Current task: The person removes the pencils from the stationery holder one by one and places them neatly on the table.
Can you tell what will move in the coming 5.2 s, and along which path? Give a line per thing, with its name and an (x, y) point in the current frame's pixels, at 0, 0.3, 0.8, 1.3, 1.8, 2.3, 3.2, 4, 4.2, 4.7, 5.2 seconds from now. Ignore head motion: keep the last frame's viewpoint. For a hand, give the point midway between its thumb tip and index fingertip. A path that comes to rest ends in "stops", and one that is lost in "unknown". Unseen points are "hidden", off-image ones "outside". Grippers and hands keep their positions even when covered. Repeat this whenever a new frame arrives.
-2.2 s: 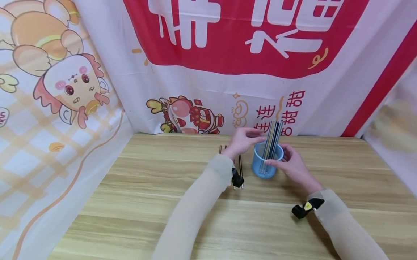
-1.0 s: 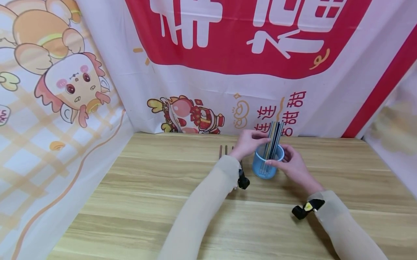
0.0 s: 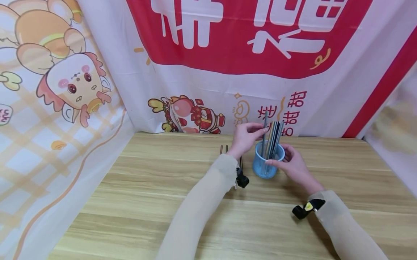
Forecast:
teal pencil: (265, 136) (266, 135) (259, 120) (241, 127) (225, 142) (215, 156) (212, 163) (213, 164) (213, 163) (212, 163) (213, 158)
left hand: (262, 127) (262, 123) (251, 111) (232, 118) (218, 130) (212, 145) (210, 152) (211, 153) (211, 152) (210, 152) (216, 142)

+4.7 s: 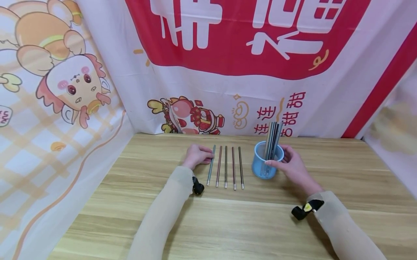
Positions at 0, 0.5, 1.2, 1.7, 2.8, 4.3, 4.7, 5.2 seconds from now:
yellow pencil: hidden hidden hidden hidden (268, 144) (261, 139) (258, 132) (251, 123)
left hand: (210, 153) (216, 143) (245, 135) (256, 134) (265, 140) (258, 129) (255, 123) (245, 114)

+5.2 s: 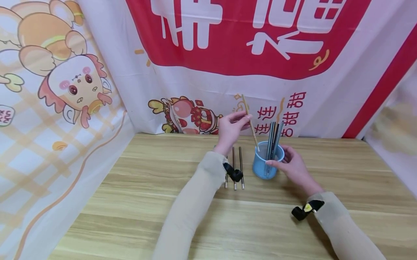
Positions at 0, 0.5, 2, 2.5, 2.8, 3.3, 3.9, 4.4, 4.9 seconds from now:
yellow pencil: (251, 123) (234, 128) (206, 163) (205, 165) (205, 165) (205, 165) (204, 165) (205, 159) (205, 159)
left hand: (246, 114) (228, 118) (203, 152) (205, 155) (205, 156) (205, 156) (205, 152) (217, 139) (247, 135)

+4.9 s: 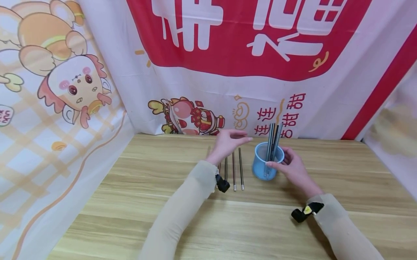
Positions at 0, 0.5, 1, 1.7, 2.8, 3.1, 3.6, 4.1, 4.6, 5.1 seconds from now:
teal pencil: hidden hidden hidden (270, 145) (263, 135) (261, 126) (248, 122) (236, 129) (221, 135) (204, 147)
left hand: (247, 136) (259, 138) (265, 139) (267, 138) (260, 125) (256, 115) (243, 110) (231, 117) (215, 124) (200, 134)

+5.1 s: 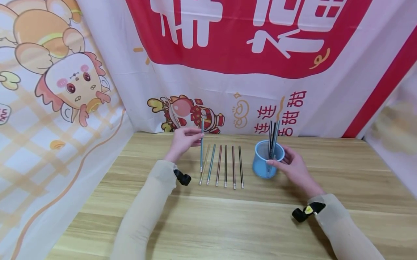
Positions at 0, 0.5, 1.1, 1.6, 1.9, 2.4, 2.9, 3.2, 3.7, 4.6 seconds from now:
teal pencil: (202, 146) (197, 153) (196, 161) (197, 162) (197, 163) (198, 159) stops
left hand: (200, 132) (196, 142) (198, 151) (199, 152) (199, 151) (197, 147) (210, 134) (225, 132) (246, 136) (264, 136)

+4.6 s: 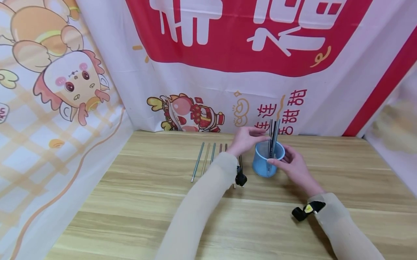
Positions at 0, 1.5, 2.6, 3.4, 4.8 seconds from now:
dark striped pencil: hidden (267, 140) (253, 123) (220, 129) (189, 154)
left hand: (265, 134) (265, 132) (248, 110) (216, 116) (190, 141)

